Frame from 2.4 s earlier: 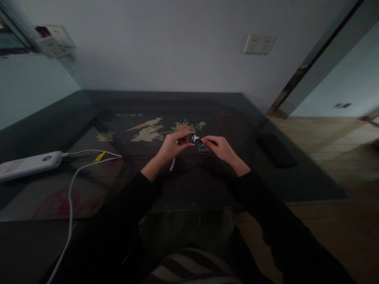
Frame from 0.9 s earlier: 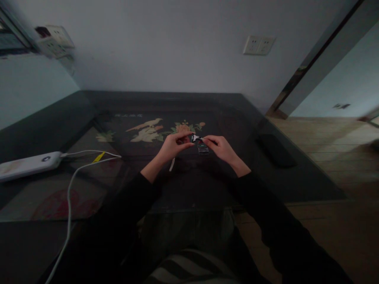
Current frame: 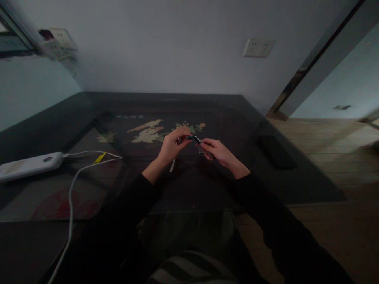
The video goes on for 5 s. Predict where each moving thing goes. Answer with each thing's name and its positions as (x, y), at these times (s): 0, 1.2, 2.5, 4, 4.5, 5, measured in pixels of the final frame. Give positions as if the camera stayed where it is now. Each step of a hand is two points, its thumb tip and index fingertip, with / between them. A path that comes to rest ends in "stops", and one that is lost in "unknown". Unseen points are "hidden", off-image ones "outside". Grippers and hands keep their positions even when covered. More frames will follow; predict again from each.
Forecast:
black and silver razor: (200, 143) (200, 149) stops
left hand: (191, 141)/(192, 136) (191, 141)/(192, 139) (192, 142)/(192, 138) (197, 144)/(196, 143) stops
right hand: (199, 145)/(197, 147) (197, 149)/(194, 147) (196, 151)/(194, 147) stops

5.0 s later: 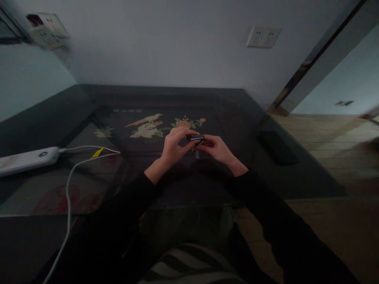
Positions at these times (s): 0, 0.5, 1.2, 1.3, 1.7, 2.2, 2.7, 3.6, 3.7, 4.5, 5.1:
black and silver razor: (197, 145) (198, 146) (198, 146) (199, 146) (200, 146) (200, 146) (203, 146) (214, 134) (219, 130) (229, 144) (230, 144)
left hand: (198, 139)/(197, 136) (198, 140)/(197, 137) (198, 140)/(198, 137) (198, 140)/(198, 137) (199, 140)/(198, 137) (198, 140)/(198, 136) (198, 139)/(197, 135) (192, 134)/(194, 126) (192, 137)/(195, 129) (196, 150)/(200, 147) (196, 149)/(199, 147)
right hand: (195, 148)/(194, 145) (195, 148)/(194, 144) (195, 148)/(194, 145) (195, 148)/(194, 144) (195, 148)/(194, 144) (195, 148)/(193, 144) (196, 148)/(194, 144) (203, 136)/(202, 131) (208, 131)/(207, 127) (223, 142)/(222, 142) (226, 142)/(226, 142)

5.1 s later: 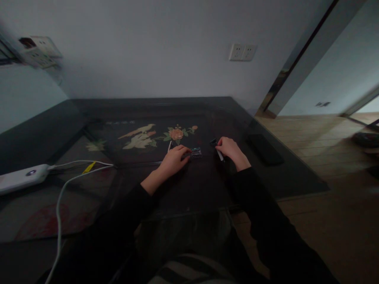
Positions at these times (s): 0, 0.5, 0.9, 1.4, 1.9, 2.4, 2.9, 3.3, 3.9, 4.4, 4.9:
clear plastic cartridge case: (196, 152) (196, 152) (195, 153) (195, 153) (192, 157) (192, 158) (190, 161) stops
left hand: (188, 157)/(192, 154) (188, 157)/(191, 155) (189, 160)/(192, 153) (189, 160)/(192, 153) (186, 157)/(189, 154) (186, 156)/(188, 156) (188, 157)/(188, 157) (187, 156)/(188, 157) (187, 151)/(189, 148) (191, 149)/(191, 146) (188, 152)/(189, 150)
right hand: (218, 148)/(218, 147) (203, 145)/(202, 143) (197, 157)/(195, 149) (197, 157)/(195, 151) (193, 162)/(191, 155) (192, 164)/(190, 156) (192, 156)/(191, 157) (192, 156)/(191, 157) (192, 149)/(193, 150) (191, 149)/(192, 149) (192, 144)/(194, 147)

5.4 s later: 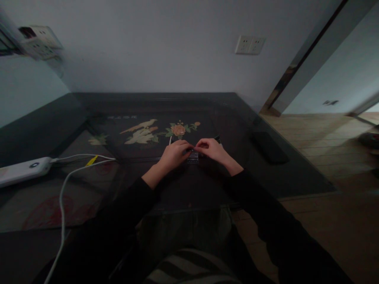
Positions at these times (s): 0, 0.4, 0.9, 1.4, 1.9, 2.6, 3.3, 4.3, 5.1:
green razor blade cartridge: (193, 148) (193, 150) (193, 153) stops
thin white stick: (170, 140) (170, 140) (170, 140) (170, 140) (170, 140) (170, 140) (170, 140) (170, 140) (172, 153)
left hand: (189, 152)/(193, 150) (191, 153)/(195, 150) (191, 153)/(190, 154) (189, 155)/(189, 155) (189, 155)/(188, 156) (188, 156)/(187, 156) (188, 155)/(188, 156) (188, 154)/(189, 153) (171, 153)/(174, 149)
right hand: (193, 149)/(196, 150) (194, 152)/(196, 153) (196, 152)/(198, 154) (195, 153)/(197, 155) (196, 156)/(196, 156) (194, 154)/(196, 155) (192, 155)/(195, 154) (193, 155)/(195, 154) (192, 162)/(188, 154)

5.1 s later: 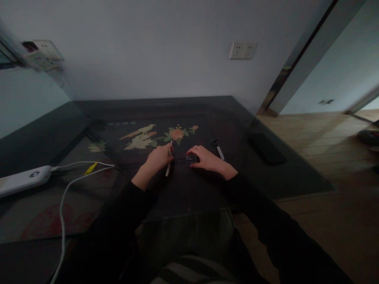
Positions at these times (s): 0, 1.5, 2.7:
clear plastic cartridge case: (191, 159) (229, 147) (229, 149)
thin white stick: (170, 158) (203, 154) (204, 154)
left hand: (170, 157)/(173, 153) (205, 152)/(205, 154) (207, 151)/(205, 152)
right hand: (191, 166)/(187, 158) (218, 154)/(218, 150) (227, 145)/(227, 142)

